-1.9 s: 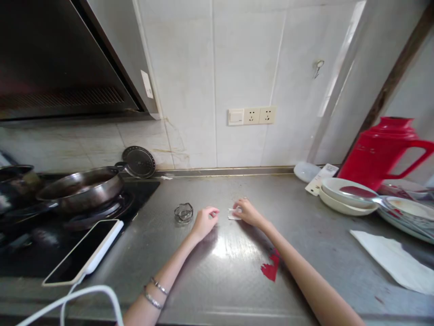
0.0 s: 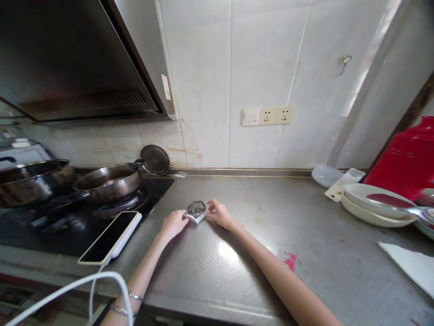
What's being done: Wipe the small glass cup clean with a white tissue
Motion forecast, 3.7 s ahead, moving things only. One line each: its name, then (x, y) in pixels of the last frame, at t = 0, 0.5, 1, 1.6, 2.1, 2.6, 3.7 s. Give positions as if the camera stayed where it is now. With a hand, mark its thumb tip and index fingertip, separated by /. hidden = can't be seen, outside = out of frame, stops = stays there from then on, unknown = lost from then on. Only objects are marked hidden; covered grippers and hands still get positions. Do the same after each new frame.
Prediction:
small clear glass cup: (196, 210) (195, 210) (196, 210) (234, 204) (254, 212) stops
small folded white tissue: (196, 219) (196, 219) (197, 218) (235, 212) (254, 222) stops
left hand: (189, 219)/(189, 217) (193, 223)/(194, 205) (193, 221)/(197, 207) (231, 215)/(234, 201) (251, 224)/(253, 206) (252, 226)/(254, 209) (243, 202)/(237, 202)
right hand: (207, 215)/(205, 205) (199, 226)/(199, 200) (200, 223)/(198, 206) (239, 218)/(235, 198) (259, 227)/(254, 206) (259, 229)/(253, 209) (266, 221)/(267, 223)

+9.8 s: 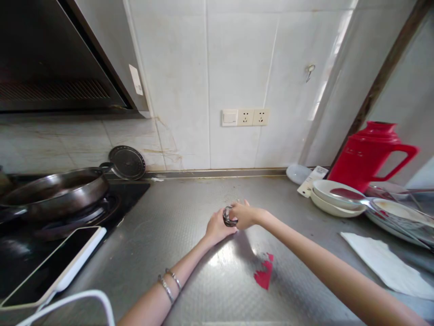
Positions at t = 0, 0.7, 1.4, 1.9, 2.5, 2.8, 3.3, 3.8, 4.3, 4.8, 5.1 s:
small clear glass cup: (231, 217) (231, 217) (231, 217) (231, 217) (231, 217) (230, 217) (231, 217) (230, 217) (232, 216) (230, 210) (229, 207)
left hand: (236, 230)/(231, 214) (236, 230)/(231, 212) (237, 230)/(230, 212) (236, 230)/(231, 211) (237, 230)/(231, 213) (236, 229)/(231, 212) (237, 230)/(231, 213) (237, 230)/(230, 214) (238, 230)/(230, 212) (233, 224)/(227, 199) (219, 192)/(225, 195)
right hand: (240, 226)/(232, 227) (238, 227)/(230, 227) (237, 229)/(229, 222) (237, 228)/(231, 226) (241, 225)/(235, 228) (236, 228)/(230, 223) (236, 227)/(229, 223) (239, 225)/(237, 228) (245, 224)/(234, 223) (238, 218)/(232, 215) (240, 214)/(232, 212)

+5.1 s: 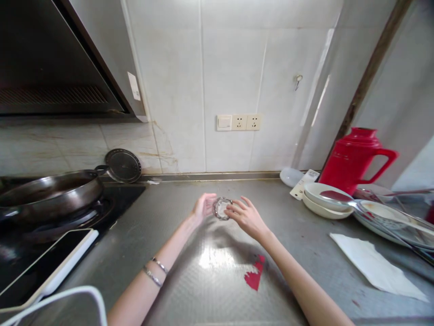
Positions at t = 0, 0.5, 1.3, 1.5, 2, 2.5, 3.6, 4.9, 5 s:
small folded white tissue: (222, 210) (218, 210) (218, 211) (220, 217) (216, 215) (217, 215) (216, 214) (218, 218) (217, 222)
left hand: (212, 194)/(219, 197) (217, 197)/(222, 198) (212, 194)/(226, 196) (213, 192)/(226, 203) (216, 199)/(220, 201) (213, 197)/(222, 196) (213, 198)/(222, 196) (213, 196)/(225, 199) (214, 196)/(226, 203)
right hand: (233, 215)/(224, 214) (227, 217)/(219, 211) (220, 220)/(219, 217) (225, 223)/(223, 222) (223, 226)/(216, 222) (218, 222)/(219, 222) (222, 221)/(220, 220) (227, 224)/(220, 223) (226, 226)/(220, 226)

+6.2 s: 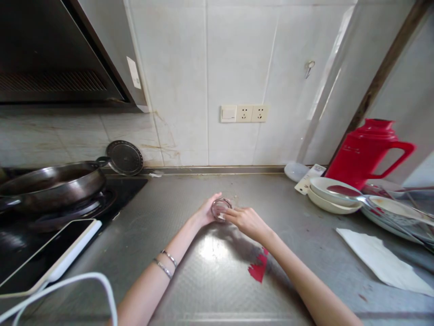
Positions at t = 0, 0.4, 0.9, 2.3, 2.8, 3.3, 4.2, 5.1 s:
small folded white tissue: (222, 215) (222, 207) (223, 208) (219, 214) (216, 207) (217, 215) (220, 215) (226, 202)
left hand: (220, 194)/(229, 201) (219, 189)/(224, 194) (209, 187)/(223, 190) (216, 190)/(229, 200) (212, 191)/(221, 194) (217, 194)/(226, 201) (215, 191)/(230, 198) (214, 193)/(225, 199)
right hand: (232, 219)/(223, 219) (232, 218)/(221, 215) (229, 215)/(223, 215) (230, 218)/(224, 219) (217, 218)/(211, 211) (229, 218)/(223, 219) (228, 218)/(222, 219) (229, 200)/(225, 204)

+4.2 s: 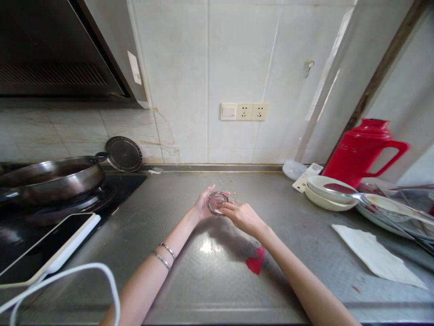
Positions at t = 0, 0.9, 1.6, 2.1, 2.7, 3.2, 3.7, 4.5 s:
small clear glass cup: (218, 204) (220, 203) (224, 211) (217, 202) (217, 200) (222, 204) (222, 204) (214, 198)
small folded white tissue: (219, 210) (225, 197) (222, 197) (223, 198) (212, 204) (213, 203) (220, 198) (223, 199)
left hand: (214, 186)/(229, 194) (213, 189)/(224, 195) (221, 194)/(235, 208) (209, 188)/(224, 196) (206, 189)/(220, 194) (211, 189)/(225, 198) (213, 187)/(227, 197) (203, 189)/(217, 191)
right hand: (227, 213)/(221, 214) (227, 195)/(224, 199) (230, 202)/(221, 199) (234, 204)/(222, 199) (225, 213)/(210, 205) (224, 211)/(210, 205) (235, 206)/(219, 197) (235, 209)/(220, 201)

